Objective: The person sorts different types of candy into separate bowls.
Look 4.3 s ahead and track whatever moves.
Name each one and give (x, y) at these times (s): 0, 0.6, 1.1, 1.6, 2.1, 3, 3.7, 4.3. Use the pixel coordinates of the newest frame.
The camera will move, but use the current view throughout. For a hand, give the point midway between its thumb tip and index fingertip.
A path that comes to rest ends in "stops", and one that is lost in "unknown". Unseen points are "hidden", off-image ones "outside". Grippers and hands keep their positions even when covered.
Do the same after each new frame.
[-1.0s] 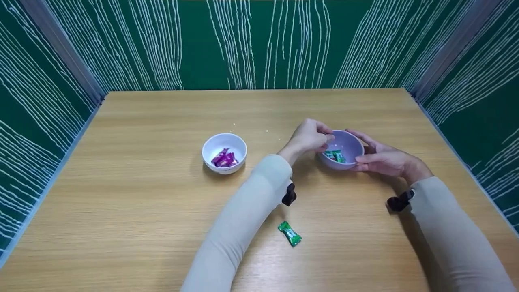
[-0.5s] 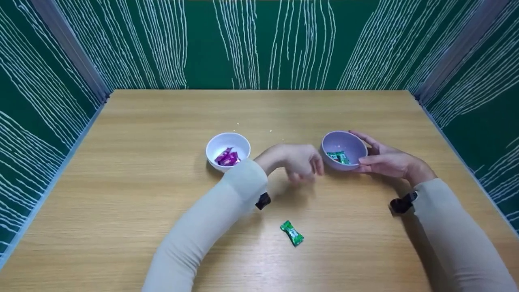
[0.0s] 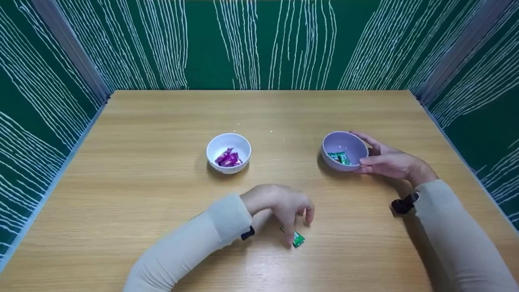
green wrapped candy: (295, 236) (296, 239) (302, 235) (306, 229) (313, 218) (324, 166) (336, 143) (345, 157)
left hand: (311, 230) (303, 238) (311, 236) (316, 230) (323, 220) (340, 167) (349, 139) (350, 139)

